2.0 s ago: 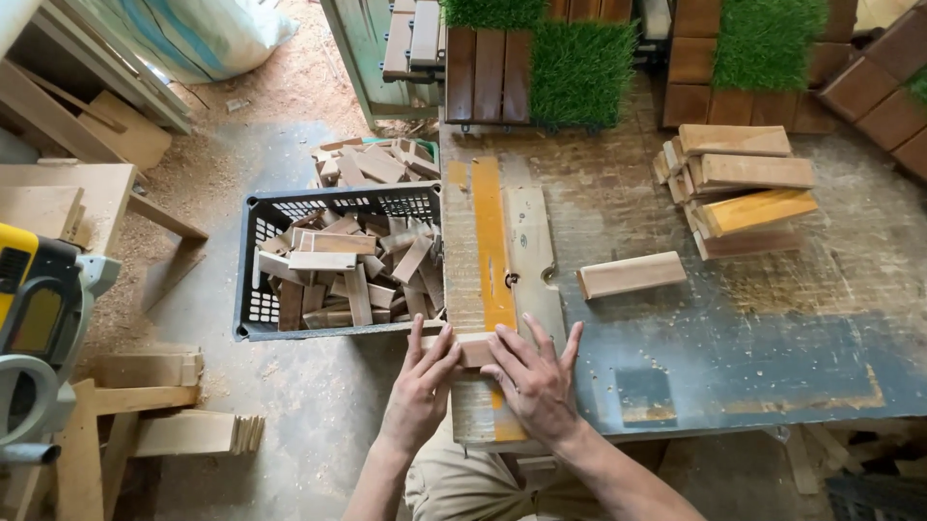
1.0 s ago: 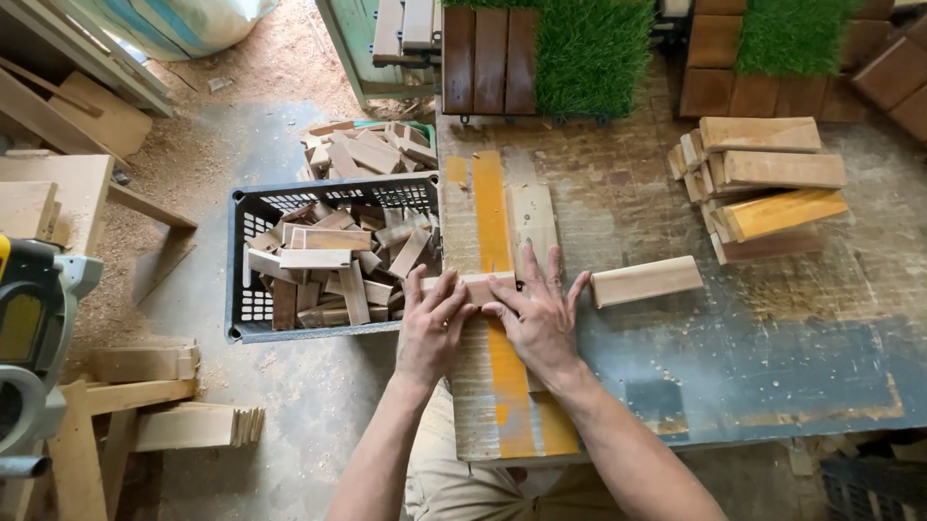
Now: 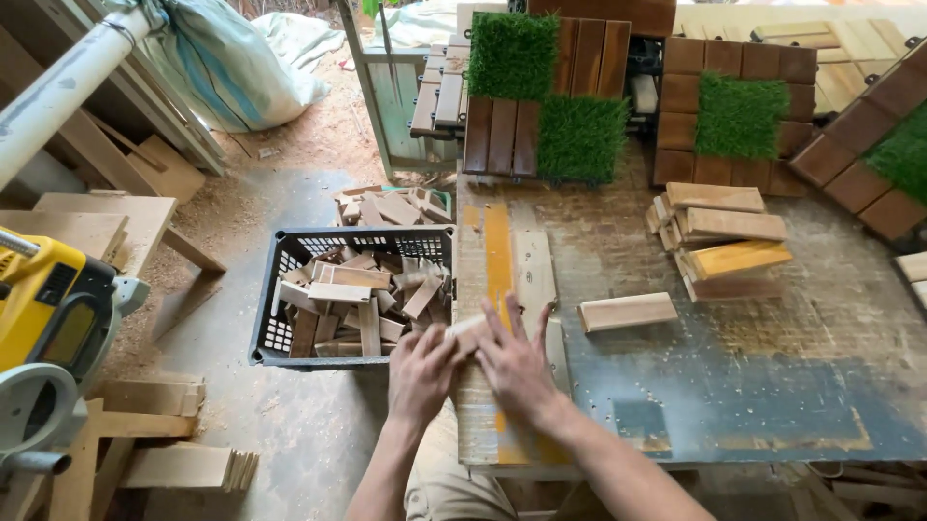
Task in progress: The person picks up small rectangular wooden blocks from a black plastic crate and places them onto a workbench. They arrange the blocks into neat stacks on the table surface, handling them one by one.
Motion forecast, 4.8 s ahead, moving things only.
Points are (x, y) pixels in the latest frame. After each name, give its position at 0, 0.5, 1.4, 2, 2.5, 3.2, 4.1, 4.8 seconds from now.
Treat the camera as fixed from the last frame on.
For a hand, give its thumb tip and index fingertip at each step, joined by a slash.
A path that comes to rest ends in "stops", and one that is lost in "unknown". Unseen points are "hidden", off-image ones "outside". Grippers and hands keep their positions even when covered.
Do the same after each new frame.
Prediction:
pale pinkish-tan wooden block: (463, 337) (461, 426) (476, 427) (349, 290) (356, 284) stops
light cream wooden block: (627, 310) (627, 310) (627, 310) (627, 310) (625, 313) (501, 384) (470, 367) (474, 322)
left hand: (465, 355)/(459, 337) (429, 409)/(442, 432) (447, 437)/(448, 416) (390, 355)/(359, 364) (588, 367)/(570, 326) (475, 401)/(454, 372) (480, 387)/(472, 352) (483, 334)/(471, 310)
right hand: (472, 352)/(471, 336) (497, 428)/(495, 391) (519, 426)/(512, 392) (580, 406)/(576, 388) (638, 335)/(675, 299) (543, 412)/(544, 392) (502, 383)/(498, 350) (496, 334)/(498, 309)

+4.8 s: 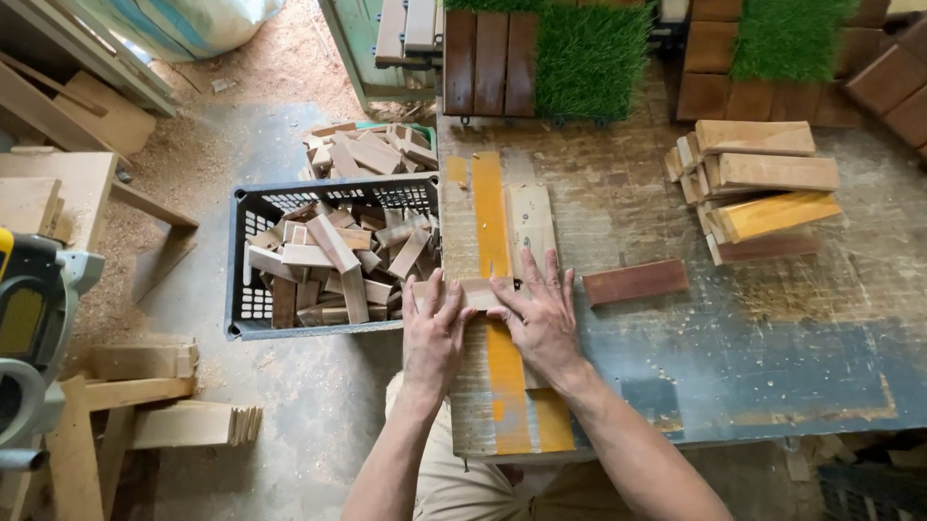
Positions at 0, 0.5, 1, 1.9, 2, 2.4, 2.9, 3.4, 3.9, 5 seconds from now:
light cream wooden block: (463, 295) (461, 270) (448, 235) (462, 378) (462, 368) (465, 343) (466, 296) (467, 276) (459, 227) (505, 356)
left hand: (474, 311)/(459, 283) (471, 286)/(458, 260) (451, 271)/(435, 260) (425, 389)/(429, 373) (417, 377)/(395, 350) (459, 373)/(451, 345) (463, 314)/(451, 292) (463, 290)/(451, 269) (458, 258)/(447, 233) (448, 412)/(455, 364)
right hand: (489, 312)/(490, 282) (486, 287)/(487, 259) (501, 309)/(502, 276) (486, 410)/(477, 381) (487, 397)/(478, 368) (494, 366)/(488, 342) (481, 316)/(486, 291) (480, 293)/(485, 267) (477, 258)/(486, 224) (555, 371)/(555, 325)

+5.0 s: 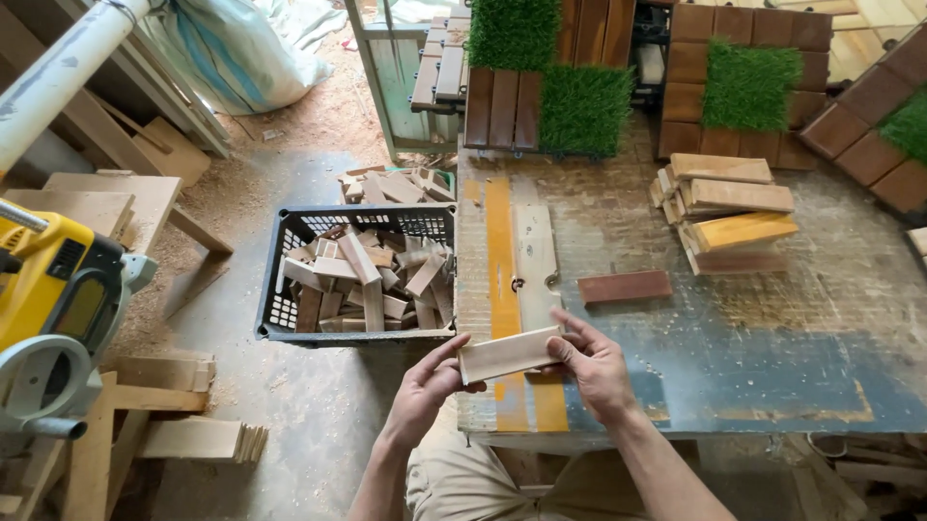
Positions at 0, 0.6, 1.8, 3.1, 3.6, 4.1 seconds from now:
light cream wooden block: (511, 355) (344, 262) (319, 314) stops
dark reddish wooden block: (624, 287) (624, 287) (545, 346) (475, 291) (475, 282) (474, 275)
left hand: (460, 370)/(467, 336) (408, 310)/(364, 312) (518, 368)/(499, 337) (484, 303)/(470, 282) (482, 294)/(469, 274) (481, 285)/(468, 265)
right hand: (554, 342)/(554, 309) (575, 345)/(572, 318) (582, 354)/(586, 331) (497, 302)/(500, 283) (496, 293)/(498, 273) (494, 286)/(497, 265)

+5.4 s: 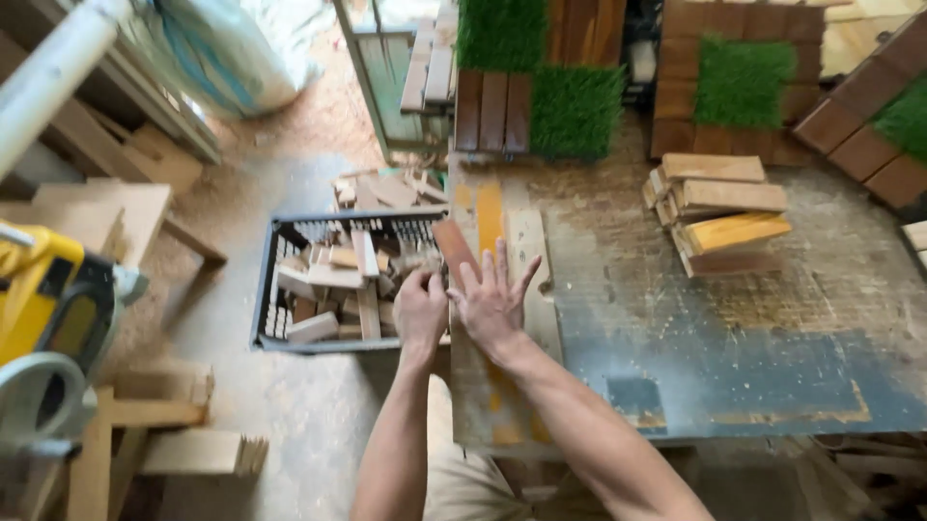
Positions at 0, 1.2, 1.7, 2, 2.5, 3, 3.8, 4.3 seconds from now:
dark reddish wooden block: (458, 256) (469, 339) (471, 311) (472, 301) (469, 268) (473, 267) (469, 395) (480, 386)
left hand: (438, 276)/(438, 275) (478, 339)/(463, 316) (477, 310)/(461, 286) (477, 300)/(461, 276) (473, 268)/(460, 246) (466, 282)/(459, 258) (379, 383)/(442, 378) (438, 422)/(443, 382)
right hand: (445, 291)/(460, 266) (486, 338)/(491, 321) (485, 308)/(488, 290) (484, 298)/(487, 280) (482, 266)/(485, 248) (498, 288)/(488, 262) (511, 415)/(498, 365) (541, 389)/(532, 362)

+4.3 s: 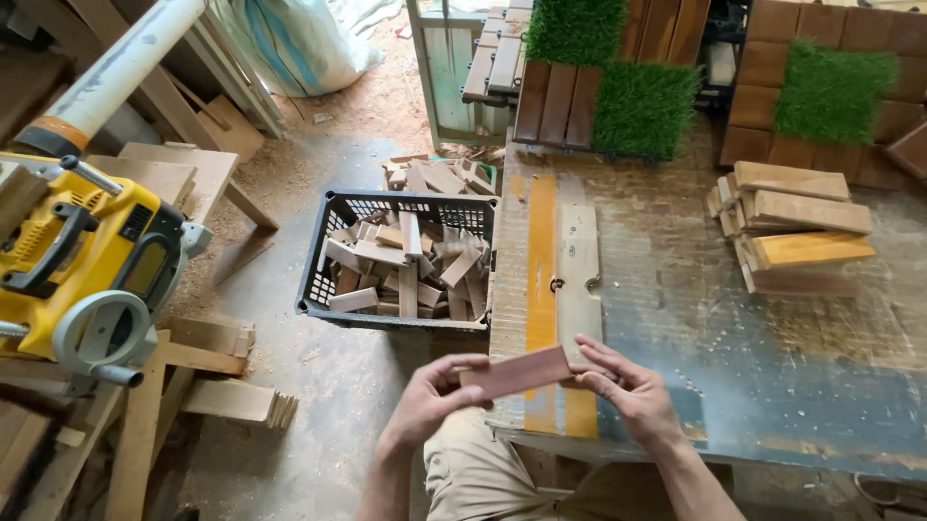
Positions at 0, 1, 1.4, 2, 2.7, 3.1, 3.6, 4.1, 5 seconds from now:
dark reddish wooden block: (514, 373) (414, 227) stops
pink and cream two-tone wooden block: (801, 281) (801, 281) (807, 282) (736, 320) (512, 327) (514, 327) (515, 300) (516, 275) (522, 227)
left hand: (482, 396)/(488, 359) (653, 344)/(652, 326) (803, 338)/(759, 272) (711, 372)/(690, 319) (490, 366)/(473, 333) (502, 353)/(490, 332) (513, 316)/(505, 292) (514, 290)/(507, 272) (520, 241)/(509, 234)
right hand: (586, 380)/(579, 352) (809, 310)/(839, 297) (832, 306)/(868, 276) (770, 359)/(790, 335) (543, 364)/(557, 333) (536, 349)/(553, 330) (543, 321)/(543, 294) (539, 293)/(541, 272) (540, 241)/(547, 219)

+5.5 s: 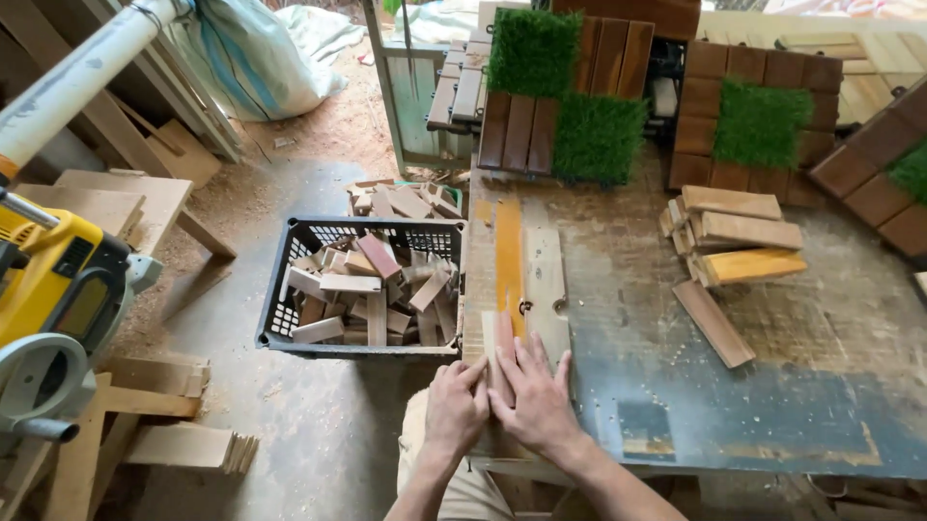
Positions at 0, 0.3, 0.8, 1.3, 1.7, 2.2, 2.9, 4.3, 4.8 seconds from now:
pink and cream two-tone wooden block: (498, 356) (481, 362) (484, 355) (484, 321) (485, 307) (484, 299) (483, 293) (479, 262) (456, 387)
left hand: (482, 378)/(488, 356) (468, 389)/(466, 347) (480, 375)/(474, 343) (484, 338)/(476, 314) (487, 322)/(479, 299) (486, 313)/(479, 290) (486, 308)/(480, 284) (480, 283)/(475, 263) (424, 373)/(437, 406)
right hand: (491, 395)/(496, 352) (492, 402)/(484, 366) (497, 375)/(498, 347) (503, 334)/(508, 309) (507, 323)/(508, 295) (504, 315)/(509, 286) (503, 308)/(509, 279) (495, 273)/(500, 240) (488, 393)/(489, 333)

